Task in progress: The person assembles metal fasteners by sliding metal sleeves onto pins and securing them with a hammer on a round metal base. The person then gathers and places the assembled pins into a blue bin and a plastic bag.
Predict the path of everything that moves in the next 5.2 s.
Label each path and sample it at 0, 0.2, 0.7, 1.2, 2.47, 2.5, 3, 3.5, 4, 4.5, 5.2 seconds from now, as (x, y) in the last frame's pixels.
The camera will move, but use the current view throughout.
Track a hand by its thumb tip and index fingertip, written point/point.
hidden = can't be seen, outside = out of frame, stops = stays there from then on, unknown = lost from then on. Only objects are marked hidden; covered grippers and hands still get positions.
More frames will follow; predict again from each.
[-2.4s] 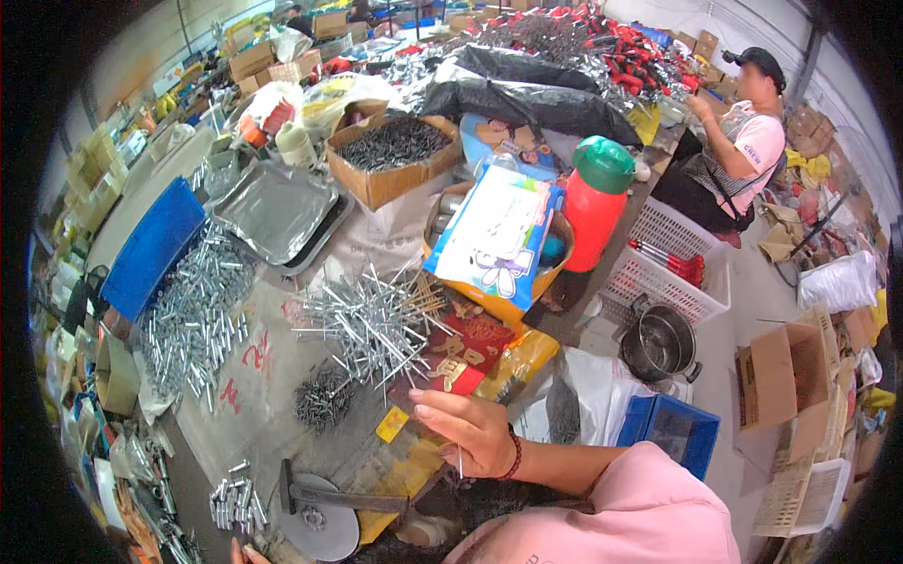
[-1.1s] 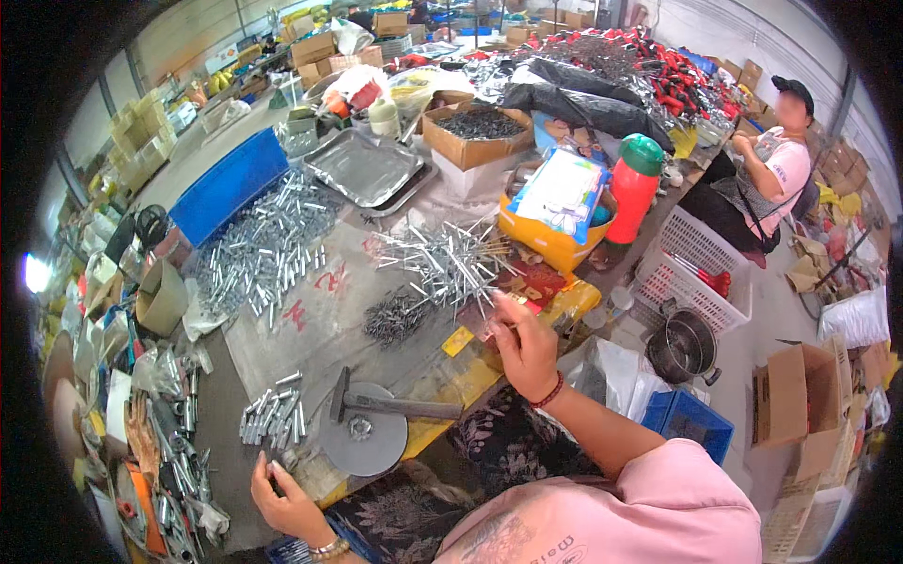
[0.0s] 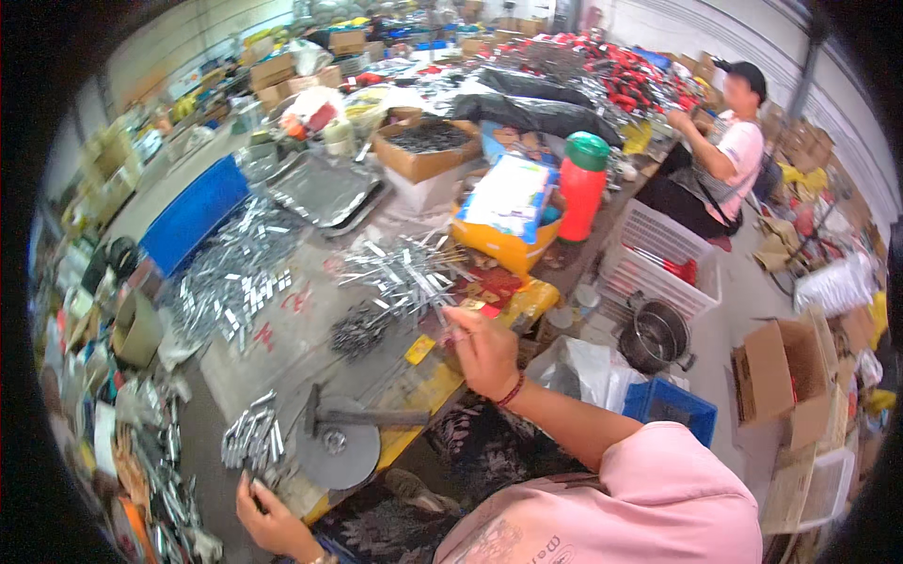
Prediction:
long thin metal pin: (443, 317) (444, 318) (454, 321) (369, 441) (356, 454) (357, 454) (357, 453) (359, 456) (371, 444) (358, 456) (362, 450)
silver metal sleeve: hidden hidden (257, 486) (281, 431) (336, 469) (336, 470) (342, 468) stops
left hand: (255, 487)/(244, 480) (258, 486)/(248, 477) (263, 488)/(249, 477) (287, 438)/(270, 416) (339, 476)/(329, 465) (340, 477)/(329, 466) (342, 478)/(334, 468) (347, 479)/(337, 473) (348, 479)/(339, 473) (345, 475)/(336, 468) (340, 479)/(334, 472)
right hand: (454, 333)/(444, 314) (455, 327)/(449, 310) (459, 317)/(450, 317) (401, 424)/(379, 421) (386, 440)/(371, 441) (386, 441)/(369, 441) (385, 444)/(374, 443) (383, 438)/(371, 436) (380, 348)/(380, 342) (361, 446)/(352, 444) (358, 468)/(353, 463)

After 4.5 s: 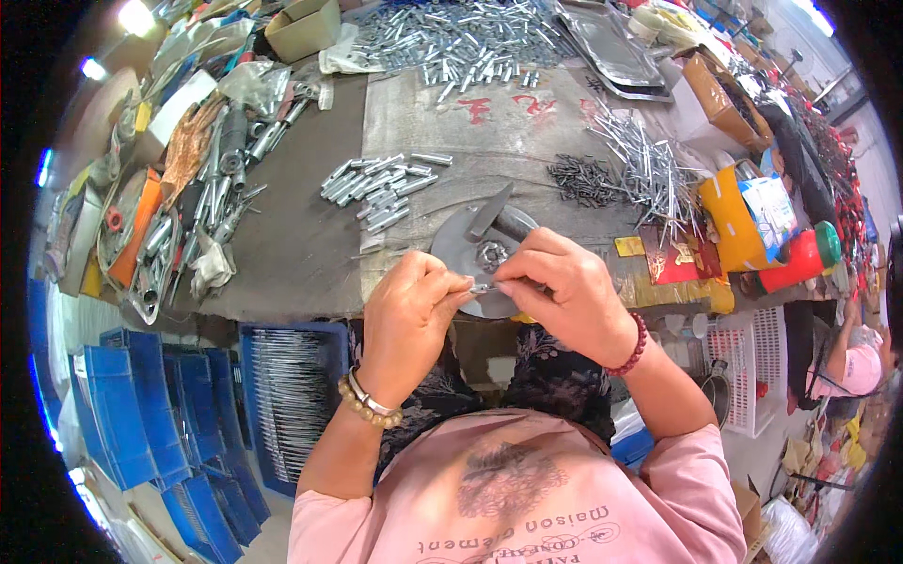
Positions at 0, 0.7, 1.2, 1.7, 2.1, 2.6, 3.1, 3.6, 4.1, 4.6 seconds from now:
dark-handled hammer: (519, 226) (519, 226) (523, 231) (536, 289) (537, 287) (533, 240) stops
long thin metal pin: (495, 288) (506, 285) (514, 284) (518, 285) (506, 284) (505, 305) (489, 343) (341, 409) (306, 437) hidden
silver metal sleeve: (477, 289) (470, 285) (475, 287) (473, 289) (473, 286) (470, 293) (462, 295) (303, 392) (280, 440) hidden
left hand: (461, 295)/(461, 281) (449, 294)/(456, 284) (461, 295)/(461, 284) (461, 297)/(459, 282) (460, 296)/(460, 281) (459, 302)/(461, 279) (465, 321)/(432, 274) (318, 399)/(296, 393) (286, 447)/(273, 447) (263, 310)/(258, 302)
right hand: (516, 283)/(510, 274) (495, 302)/(496, 292) (544, 272)/(534, 238) (581, 318)/(550, 290) (581, 317)/(553, 289) (532, 325)/(539, 311) (497, 377)/(494, 354) (563, 284)/(572, 240) (559, 276)/(578, 230) (530, 308)/(540, 262)

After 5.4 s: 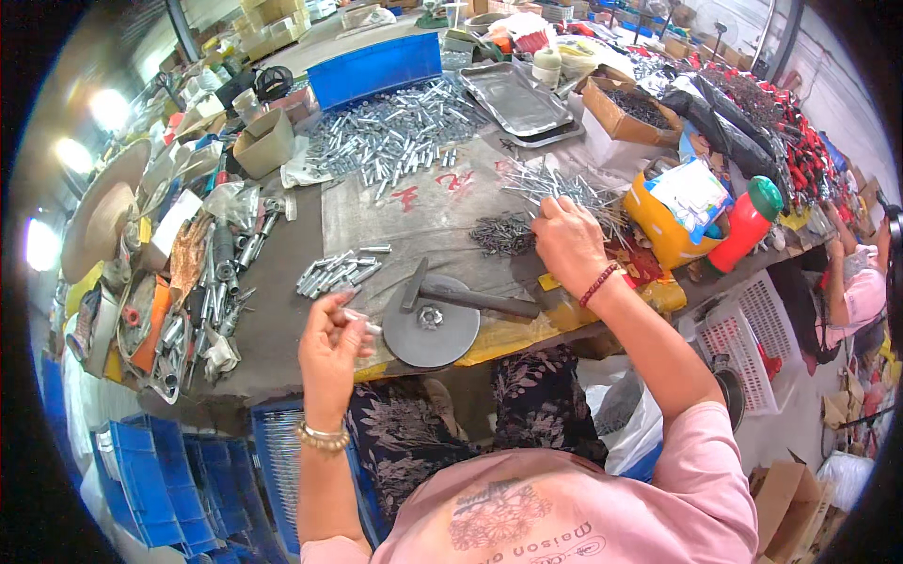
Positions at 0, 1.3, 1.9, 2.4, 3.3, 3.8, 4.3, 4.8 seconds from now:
dark-handled hammer: (468, 299) (468, 299) (468, 299) (468, 299) (468, 299) (451, 289) (460, 332) (467, 305)
long thin metal pin: hidden (438, 339) (457, 337) (459, 337) (460, 338) (461, 339) (447, 343) (447, 348)
silver metal sleeve: (361, 321) (417, 344) stops
left hand: (360, 321)/(356, 304) (407, 351)/(406, 338) (413, 357)/(410, 344) (413, 356)/(412, 343) (415, 354)/(410, 346) (415, 353)/(413, 339) stops
right hand: (543, 235)/(540, 234) (468, 350)/(462, 342) (488, 306)/(483, 297) (494, 258)/(492, 250) (441, 345)/(435, 338) (482, 303)/(464, 279) (505, 350)/(468, 326) (479, 351)/(475, 342)

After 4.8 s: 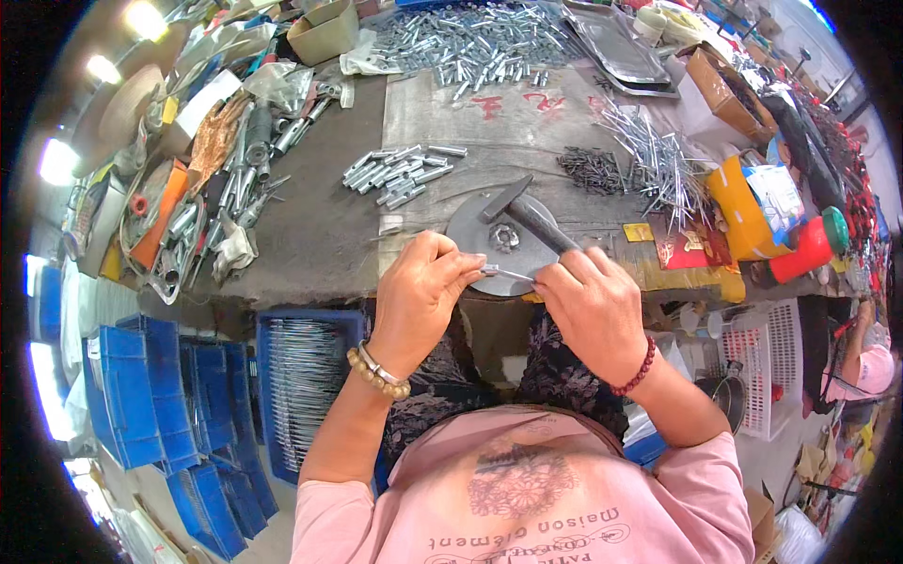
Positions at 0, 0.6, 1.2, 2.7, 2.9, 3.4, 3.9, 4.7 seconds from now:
long thin metal pin: (518, 276) (505, 332) (336, 424) hidden hidden hidden hidden hidden
silver metal sleeve: (487, 269) (486, 278) (303, 411) hidden hidden hidden hidden hidden
long thin metal pin: hidden hidden hidden hidden hidden (664, 228) (524, 272) (512, 265)
silver metal sleeve: hidden hidden hidden hidden (414, 197) (426, 221) (481, 267) (485, 263)
left hand: (473, 276)/(479, 257) (483, 304)/(460, 260) (312, 415)/(299, 412) (413, 206)/(404, 195) (408, 204)/(404, 194) (433, 222)/(435, 205) (468, 274)/(472, 259) (473, 270)/(476, 253)
right hand: (553, 288)/(554, 277) (507, 353)/(497, 335) (489, 370)/(469, 341) (517, 377)/(503, 358) (597, 312)/(591, 293) (668, 213)/(669, 208) (549, 278)/(546, 273) (544, 278)/(535, 267)

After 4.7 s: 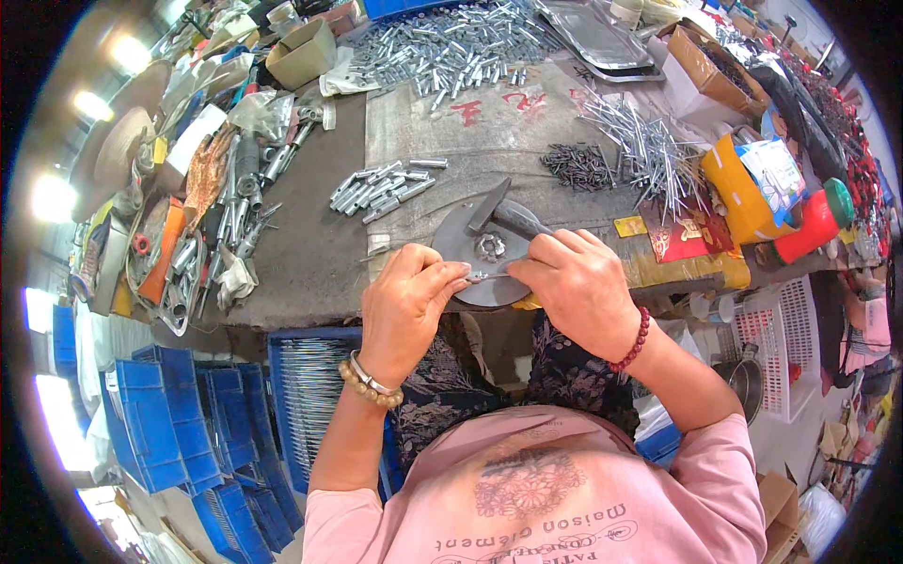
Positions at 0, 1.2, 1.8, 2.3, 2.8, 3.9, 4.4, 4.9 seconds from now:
dark-handled hammer: (525, 227) (525, 227) (525, 227) (525, 227) (525, 227) (544, 243) stops
long thin metal pin: (498, 276) (520, 275) (501, 280) hidden hidden (523, 271) stops
silver metal sleeve: (471, 276) (476, 283) (475, 282) hidden hidden (473, 283) (476, 275) (461, 244)
left hand: (461, 284)/(462, 268) (462, 291)/(466, 274) (466, 291)/(467, 277) (432, 289)/(433, 273) (452, 289)/(450, 277) (460, 289)/(466, 273) (468, 288)/(475, 269) (450, 255)/(464, 243)
right hand: (532, 286)/(522, 276) (578, 197)/(580, 190) (496, 281)/(457, 231) (461, 295)/(429, 245) (546, 256)/(531, 217) (567, 270)/(541, 227) (552, 284)/(555, 276) (531, 276)/(527, 264)

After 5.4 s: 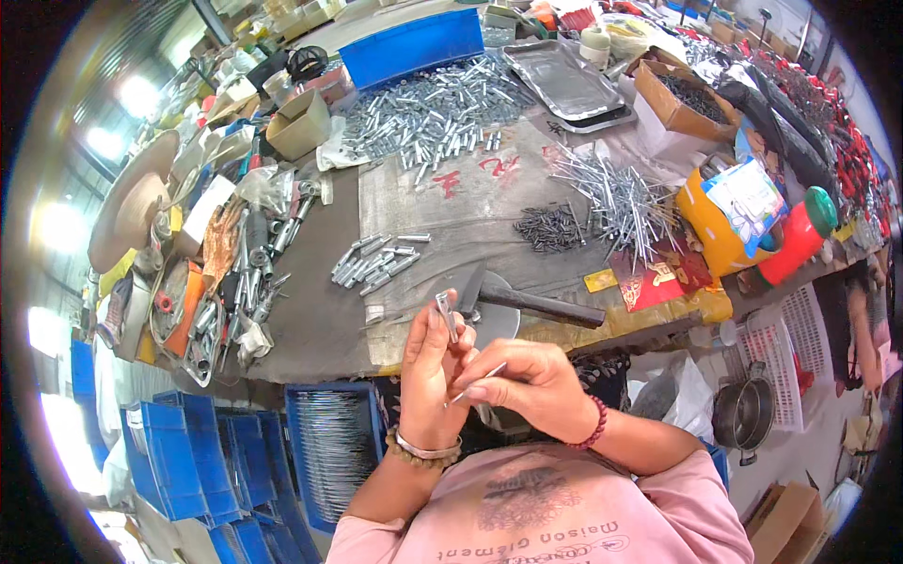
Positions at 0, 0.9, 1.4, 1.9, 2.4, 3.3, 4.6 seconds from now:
long thin metal pin: (477, 382) (523, 346) (527, 361) (512, 343) (498, 328) (483, 336) (482, 335)
silver metal sleeve: (447, 316) (503, 330) (509, 349) (418, 328) (456, 333) (454, 339) (461, 338)
left hand: (435, 317)/(448, 294) (491, 339)/(501, 325) (503, 362)/(507, 347) (416, 333)/(421, 330) (446, 345)/(451, 328) (449, 351)/(451, 332) (454, 350)/(456, 336)
right hand: (471, 388)/(462, 379) (531, 363)/(518, 339) (535, 375)/(524, 352) (499, 356)/(506, 340) (525, 332)/(533, 330) (522, 336)/(515, 331) (521, 342)/(514, 332)

